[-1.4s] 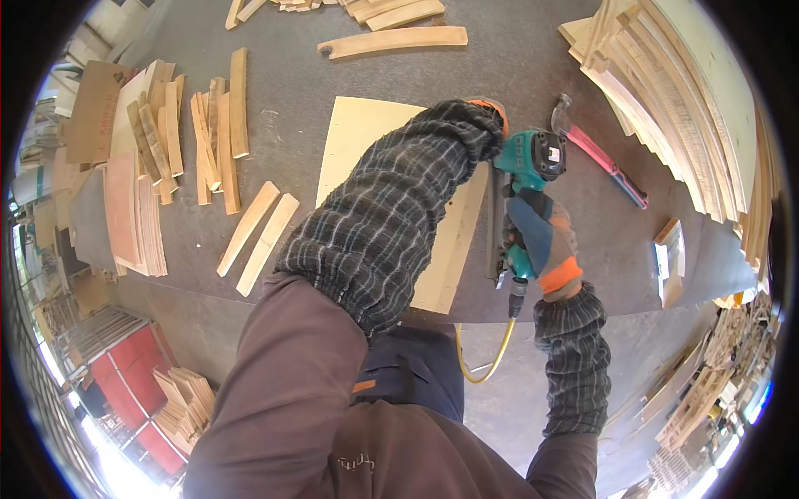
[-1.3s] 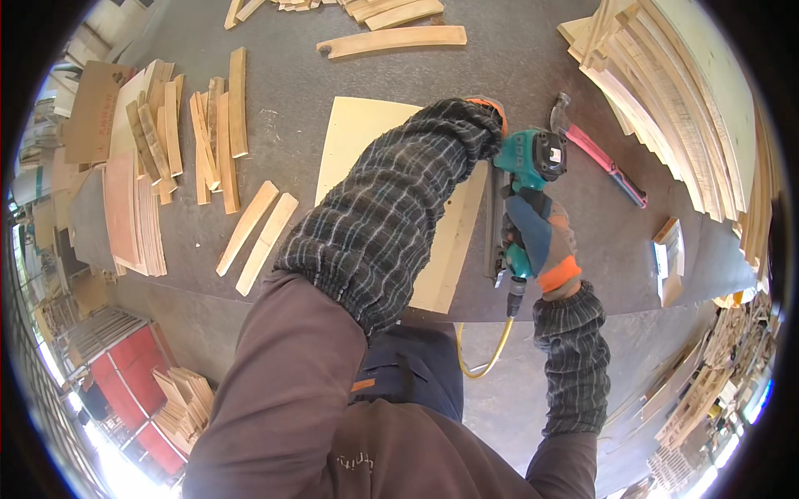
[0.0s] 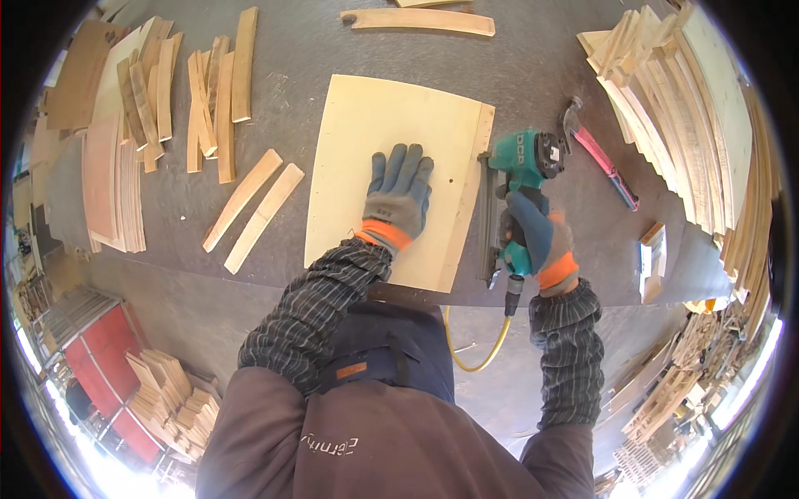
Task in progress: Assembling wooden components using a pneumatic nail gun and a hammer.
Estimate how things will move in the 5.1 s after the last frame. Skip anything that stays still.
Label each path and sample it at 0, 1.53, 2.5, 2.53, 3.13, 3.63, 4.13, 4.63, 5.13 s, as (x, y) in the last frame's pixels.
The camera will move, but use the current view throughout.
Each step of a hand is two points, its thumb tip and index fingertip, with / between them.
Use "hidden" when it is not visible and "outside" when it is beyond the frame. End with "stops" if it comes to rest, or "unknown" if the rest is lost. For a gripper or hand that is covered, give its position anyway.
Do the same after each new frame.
teal pneumatic nail gun: (517, 185) (582, 245) (577, 260) stops
pale plywood panel with wooden battens: (397, 181) (406, 186) (463, 207) (467, 204) (437, 176) (409, 164) (401, 155) stops
wooden strip: (242, 198) (242, 198) (242, 198) (242, 198) (256, 189) (320, 271) (348, 246) (313, 229) (365, 243)
left hand: (427, 188)/(430, 160) (373, 211)/(369, 190) (388, 261)/(387, 252) (386, 248)/(383, 235) (225, 236)/(218, 219) (291, 285)/(290, 267) (317, 248)/(309, 227) (314, 232)/(311, 215) (309, 235)/(308, 214)
right hand: (515, 200)/(506, 197) (569, 255)/(578, 243) (572, 240)/(576, 220) (575, 256)/(579, 240) (437, 272)/(430, 268) (376, 253)/(368, 256) (462, 255)/(483, 232) (459, 246)/(476, 224) (455, 247)/(477, 224)

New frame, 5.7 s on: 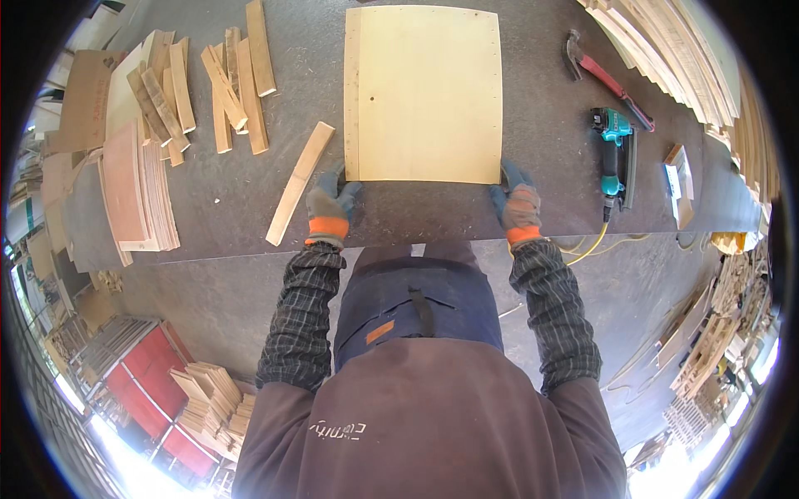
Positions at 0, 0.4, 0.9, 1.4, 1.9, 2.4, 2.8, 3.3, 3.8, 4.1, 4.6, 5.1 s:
teal pneumatic nail gun: (614, 152) (614, 152) (614, 152) (614, 152) (640, 149) (606, 144) (555, 207) (537, 209) (456, 208) (372, 199) (365, 197) (415, 205)
left hand: (361, 184)/(351, 165) (357, 180)/(349, 163) (358, 183)/(353, 163) (414, 179)/(418, 161) (421, 178)/(424, 165) (425, 177)/(430, 164) (421, 178)/(425, 164) (422, 175)/(425, 166) (368, 179)/(371, 157) (364, 178)/(364, 156) stops
right hand: (498, 184)/(505, 160) (497, 182)/(505, 157) (502, 186)/(504, 158) (496, 171)/(498, 172) (582, 163)/(604, 146) (606, 170)/(612, 169) (538, 229)/(531, 214) (533, 228)/(525, 212) (483, 225)/(476, 212) (418, 210)/(411, 195) (407, 209)/(405, 199) (444, 217)/(439, 208)

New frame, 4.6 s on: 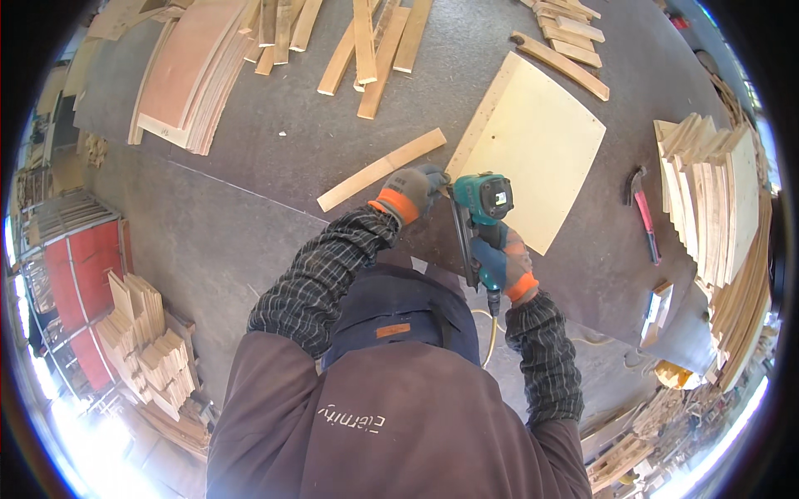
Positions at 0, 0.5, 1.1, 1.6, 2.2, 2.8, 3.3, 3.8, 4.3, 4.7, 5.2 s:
teal pneumatic nail gun: (481, 222) (505, 246) (542, 273) (550, 278) (613, 279) (616, 286) stops
red-handled claw hammer: (644, 212) (644, 212) (644, 212) (644, 212) (644, 212) (644, 211) (642, 216) (566, 294) (587, 307) (586, 305) (570, 293)
left hand: (441, 195)/(448, 178) (438, 194)/(447, 176) (431, 189)/(441, 176) (429, 185)/(434, 172) (443, 196)/(448, 179) (523, 210)/(530, 185) (519, 198)/(530, 185) (523, 195)/(532, 185) (524, 196)/(532, 184) (519, 194)/(531, 183) (519, 191)/(530, 183)
right hand: (478, 243)/(474, 232) (503, 263)/(499, 253) (537, 290)/(534, 275) (544, 295)/(542, 280) (602, 291)/(607, 282) (644, 246)/(648, 243) (630, 241)/(635, 239) (548, 312)/(551, 306) (556, 311)/(553, 307) (554, 307)/(556, 300) (540, 301)/(546, 293)

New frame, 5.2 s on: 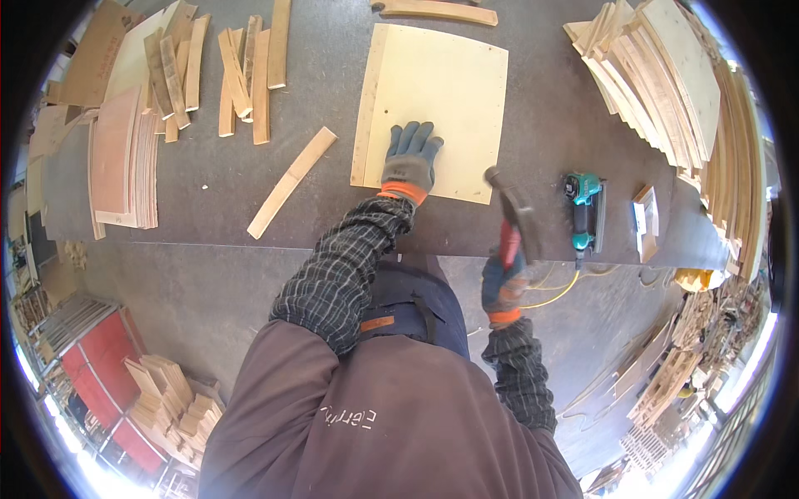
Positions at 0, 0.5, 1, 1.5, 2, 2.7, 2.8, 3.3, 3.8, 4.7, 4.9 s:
red-handled claw hammer: (509, 235) (545, 215) (439, 211) (422, 207) (550, 216) (548, 208) stops
pale plywood panel with wooden battens: (431, 110) (431, 110) (431, 110) (431, 110) (431, 110) (439, 133) (450, 142) (358, 103) (413, 41) (739, 152) (749, 155)
left hand: (431, 152)/(440, 140) (357, 152)/(349, 131) (365, 163)/(361, 163) (365, 163)/(362, 163) (364, 167)/(354, 164) (377, 177)/(356, 187) (378, 181)/(379, 195) (441, 206)/(438, 183) (477, 120)/(478, 121) (631, 118)/(629, 98) (602, 189)/(604, 150)
right hand: (495, 254)/(499, 244) (535, 232)/(538, 238) (455, 233)/(460, 229) (440, 234)/(450, 232) (546, 232)/(550, 239) (499, 196)/(502, 183) (502, 213)/(499, 193) (461, 279)/(469, 228) (542, 275)/(572, 218) (728, 219)/(720, 195) (745, 231)/(739, 205)

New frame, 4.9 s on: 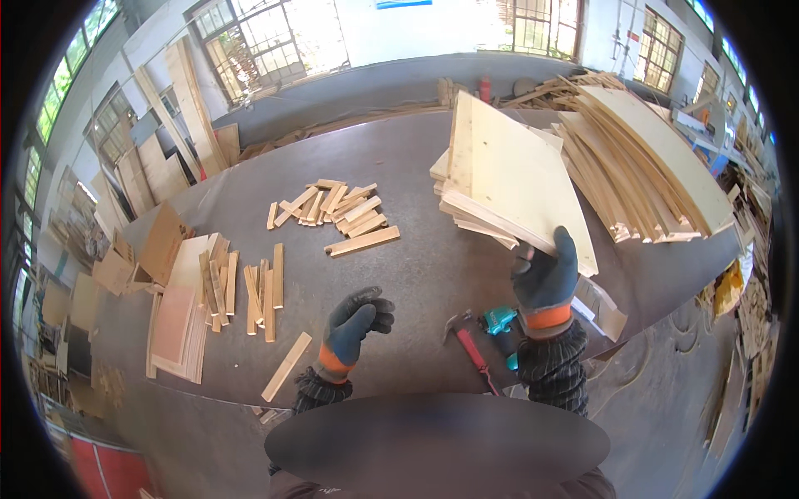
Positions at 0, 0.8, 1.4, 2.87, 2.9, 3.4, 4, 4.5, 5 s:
pale plywood panel with wooden battens: (516, 183) (547, 163) (518, 151) (464, 164) stops
left hand: (371, 307)/(380, 289) (393, 361)/(407, 342) (329, 425)/(329, 400) (232, 376)/(227, 377) (224, 378)/(217, 380) (189, 359)/(179, 356) (189, 362)/(189, 363) (193, 353)/(188, 349) (173, 340)/(171, 335)
right hand: (562, 231)/(542, 223) (573, 271)/(559, 260) (536, 174)/(526, 168) (439, 340)/(436, 344) (432, 352)/(429, 356) (448, 367)/(450, 369) (451, 380)/(453, 383) (442, 385)/(445, 387) (442, 388)/(444, 390)

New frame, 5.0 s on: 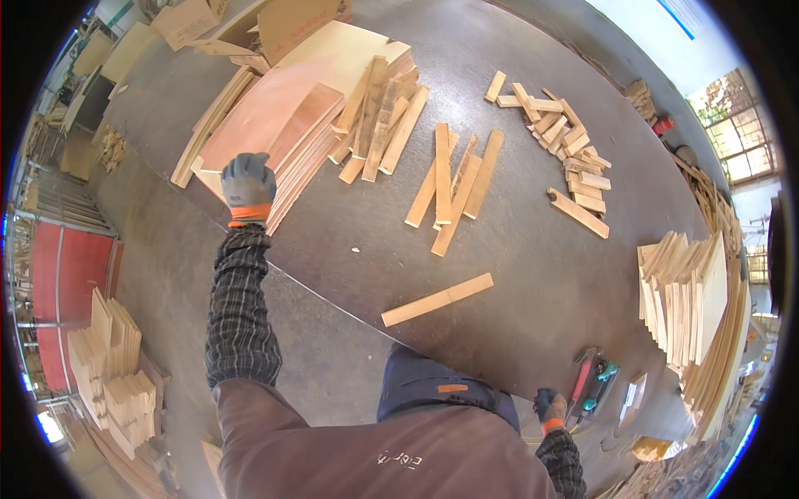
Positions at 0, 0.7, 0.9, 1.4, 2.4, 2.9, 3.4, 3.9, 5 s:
thin plywood sheet, pink on one side: (262, 119) (393, 241) (406, 256) (599, 288) (545, 296) stops
wooden strip: (443, 173) (443, 173) (443, 173) (443, 173) (443, 173) (435, 201) (426, 225) (436, 227) (436, 227)
wooden strip: (428, 186) (428, 186) (428, 186) (428, 186) (428, 186) (450, 196) (410, 211) (408, 208) (446, 221)
left hand: (267, 166)/(267, 156) (447, 346)/(462, 336) (414, 324)/(408, 309) (452, 314)/(446, 293) (422, 224)/(406, 207) (407, 248)/(421, 252) (412, 274)/(423, 276) (413, 262)/(414, 249) (424, 268)/(436, 268)
right hand: (543, 390)/(540, 390) (441, 304)/(440, 297) (462, 310)/(455, 311) (590, 358)/(590, 352) (554, 352)/(571, 351) (552, 359)/(568, 357) stops

